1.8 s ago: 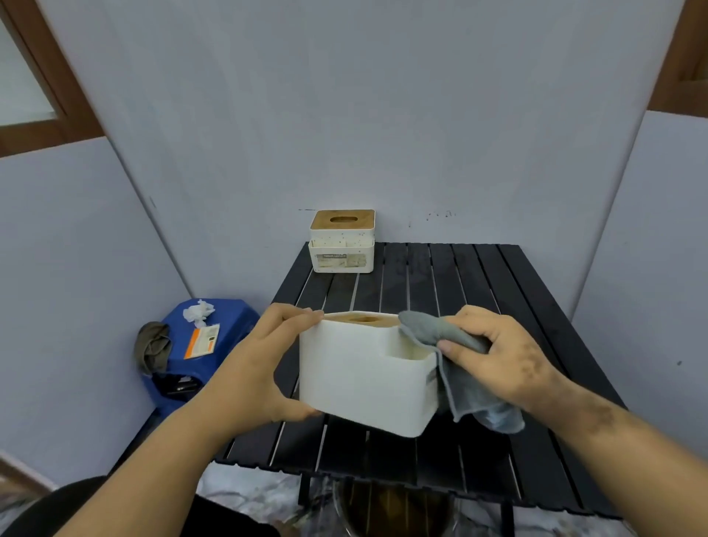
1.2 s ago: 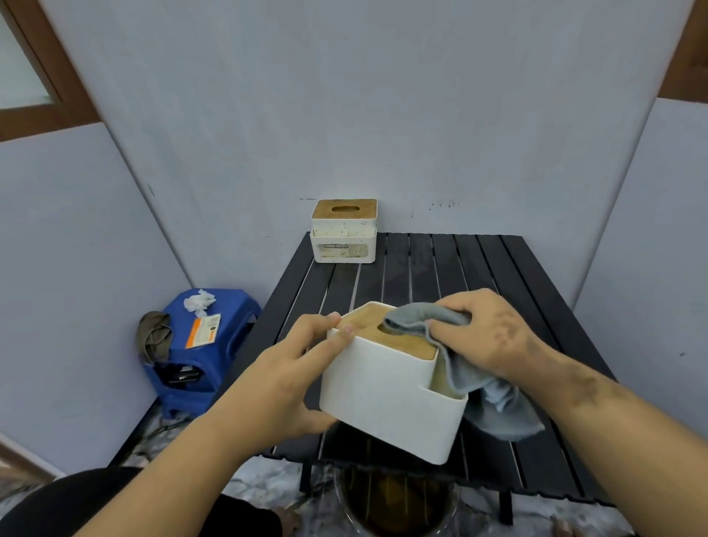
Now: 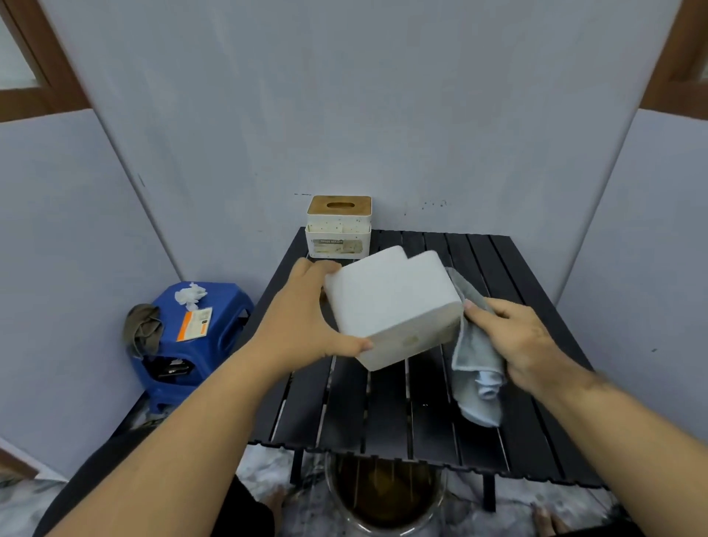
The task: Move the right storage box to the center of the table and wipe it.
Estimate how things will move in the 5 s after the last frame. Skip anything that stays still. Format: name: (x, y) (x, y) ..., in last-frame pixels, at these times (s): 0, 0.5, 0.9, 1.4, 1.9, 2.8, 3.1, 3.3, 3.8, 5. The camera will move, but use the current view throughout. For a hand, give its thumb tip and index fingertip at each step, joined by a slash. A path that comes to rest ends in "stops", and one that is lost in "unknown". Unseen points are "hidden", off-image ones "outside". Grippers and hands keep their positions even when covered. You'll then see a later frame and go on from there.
white storage box with wooden lid: (394, 308) (398, 305) (411, 284) (413, 288) (405, 289) (407, 299) (407, 299) (401, 297) (401, 292) (407, 296)
gray cleaning cloth: (476, 352) (460, 306) (395, 325) (398, 311) (408, 310) (446, 263) (441, 256) (442, 259) (406, 294) (470, 290)
left hand: (372, 344)/(348, 270) (383, 311)/(351, 278) (373, 296)/(357, 305) (375, 300)/(360, 316) (386, 305)/(351, 318) (399, 317)/(363, 297) (399, 314)/(361, 298) (399, 315)/(361, 301) (392, 311)/(358, 308) (395, 325)/(356, 307)
right hand: (463, 304)/(459, 316) (464, 290)/(466, 279) (390, 333)/(399, 297) (389, 333)/(394, 297) (406, 308)/(411, 277) (445, 268)/(453, 240) (442, 260)/(448, 226) (436, 275)/(445, 242) (409, 317)/(408, 279) (469, 282)/(469, 264)

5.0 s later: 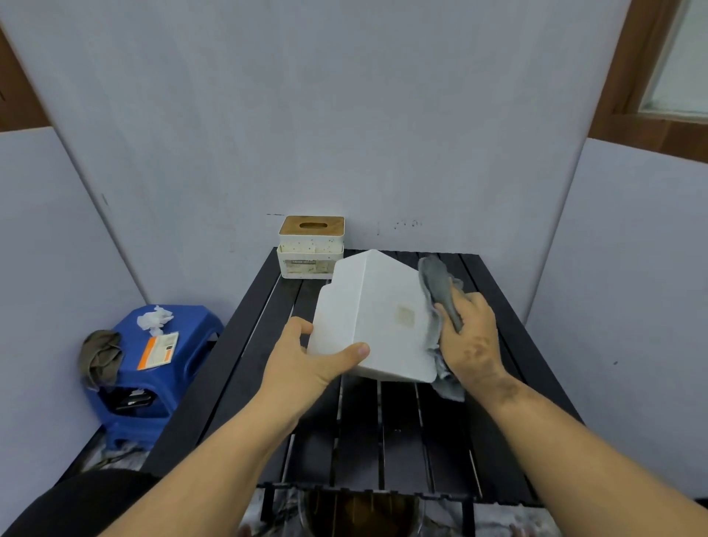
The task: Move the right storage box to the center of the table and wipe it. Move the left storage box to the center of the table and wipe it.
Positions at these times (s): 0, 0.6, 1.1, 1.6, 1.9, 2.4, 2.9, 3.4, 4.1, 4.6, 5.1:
white storage box with wooden lid: (376, 318) (369, 318) (381, 329) (387, 351) (376, 354) (359, 357) (357, 364) (365, 360) (402, 263) (399, 249) (399, 249)
gray cleaning cloth: (439, 310) (413, 319) (480, 327) (464, 382) (460, 376) (435, 381) (428, 388) (432, 368) (444, 269) (435, 256) (432, 237)
left hand: (364, 348)/(325, 330) (366, 357)/(320, 332) (358, 373)/(327, 327) (343, 401)/(335, 318) (328, 334)/(326, 307) (332, 377)/(321, 300) (316, 412)/(317, 320) (337, 405)/(328, 328) (385, 276)/(379, 239) (383, 259)/(378, 227) (331, 259)/(319, 230)
right hand: (437, 302)/(438, 284) (411, 337)/(420, 293) (490, 293)/(483, 275) (446, 325)/(438, 321) (428, 343)/(428, 316) (404, 395)/(421, 334) (406, 397)/(408, 352) (394, 403)/(411, 321) (420, 277)/(428, 238) (415, 263)/(425, 229) (430, 227)/(427, 208)

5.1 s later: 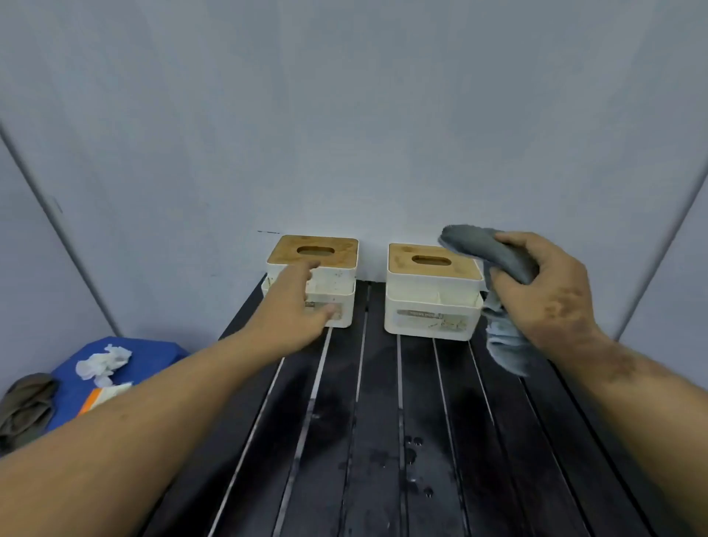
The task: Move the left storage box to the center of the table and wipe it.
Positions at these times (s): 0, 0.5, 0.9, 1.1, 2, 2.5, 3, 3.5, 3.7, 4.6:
speckled white storage box with wooden lid: (313, 280) (309, 280) (306, 281) (305, 282) outside outside outside outside outside outside
gray cleaning cloth: (498, 288) (341, 307) (339, 302) (344, 305) outside outside outside outside outside (361, 535)
left hand: (335, 307)/(320, 262) (286, 294)/(278, 256) (280, 298)/(273, 262) (277, 302)/(268, 263) outside outside outside outside outside outside
right hand: (495, 271)/(491, 241) (328, 288)/(344, 259) (315, 313)/(340, 256) (315, 318)/(339, 252) outside outside outside outside (374, 519)/(372, 490) outside/(338, 465)

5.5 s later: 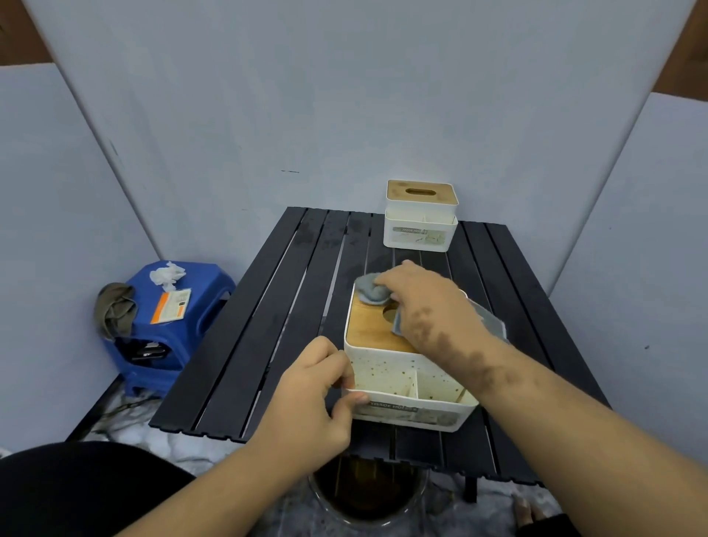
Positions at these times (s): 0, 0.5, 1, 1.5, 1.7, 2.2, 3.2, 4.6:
speckled white storage box with wooden lid: (409, 357) (414, 358) (415, 358) (416, 359) (417, 358) (418, 354) (424, 357) (418, 353)
gray cleaning cloth: (382, 295) (502, 329) (488, 346) (394, 340) (371, 336) (510, 362) (376, 291) (453, 372)
left hand: (361, 399)/(345, 393) (367, 395)/(346, 393) (367, 395)/(346, 391) (373, 396)/(355, 390) (377, 396)/(359, 390) (390, 392)/(358, 390) (388, 396)/(364, 387) (397, 395)/(367, 392)
right hand: (386, 314)/(375, 290) (489, 308)/(457, 303) (492, 330)/(459, 332) (437, 361)/(406, 361) (408, 343)/(368, 330) (491, 325)/(444, 328) (399, 308)/(376, 287) (447, 361)/(419, 346)

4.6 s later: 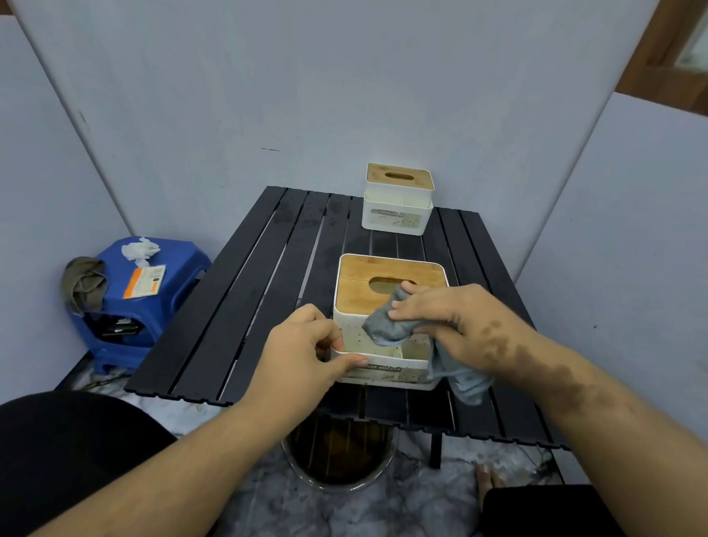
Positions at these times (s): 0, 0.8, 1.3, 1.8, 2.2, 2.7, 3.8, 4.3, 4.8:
gray cleaning cloth: (420, 338) (353, 309) (466, 329) (358, 310) (413, 325) (465, 316) (449, 308) (501, 344) (472, 340)
left hand: (368, 359)/(340, 356) (357, 358)/(343, 355) (353, 357)/(340, 356) (346, 358)/(338, 352) (348, 357)/(337, 355) (349, 357)/(338, 354) (351, 355)/(335, 358) (349, 354)/(338, 352) (347, 358)/(337, 333)
right hand: (415, 328)/(390, 314) (361, 306)/(337, 291) (441, 316)/(414, 314) (357, 310)/(329, 284) (390, 324)/(367, 303) (435, 283)/(423, 258) (428, 281)/(411, 282) (483, 289)/(460, 277) (452, 289)/(435, 270)

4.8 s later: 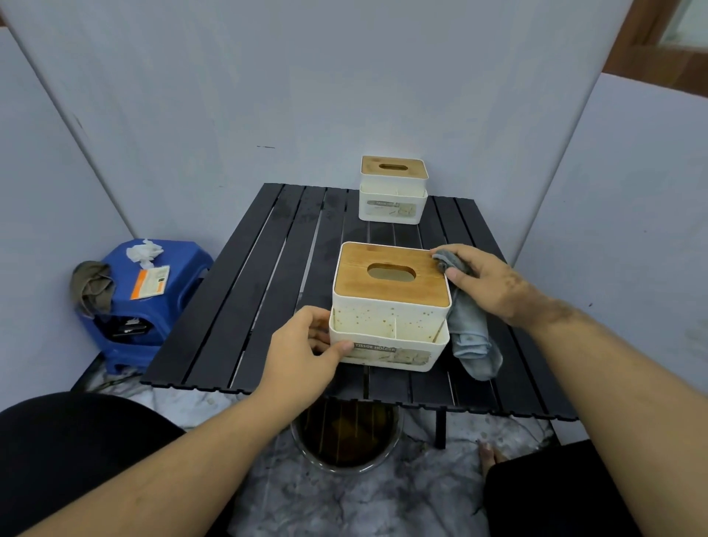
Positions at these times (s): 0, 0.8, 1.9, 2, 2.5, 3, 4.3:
speckled white storage box with wooden lid: (391, 307) (352, 289) (369, 276) (371, 276) (361, 275) (360, 275) (366, 274)
gray cleaning cloth: (468, 321) (465, 355) (455, 308) (458, 299) (420, 298) (419, 288) (427, 299)
left hand: (349, 343)/(338, 319) (301, 257)/(300, 241) (354, 260)/(348, 228) (359, 294)/(358, 249) (349, 287)/(354, 244) (350, 286)/(353, 247) (358, 288)/(359, 249)
right hand: (447, 273)/(430, 256) (419, 319)/(409, 308) (430, 265)/(434, 248) (432, 252)/(438, 238) (409, 284)/(397, 260) (390, 295)/(395, 263) (393, 288)/(387, 266)

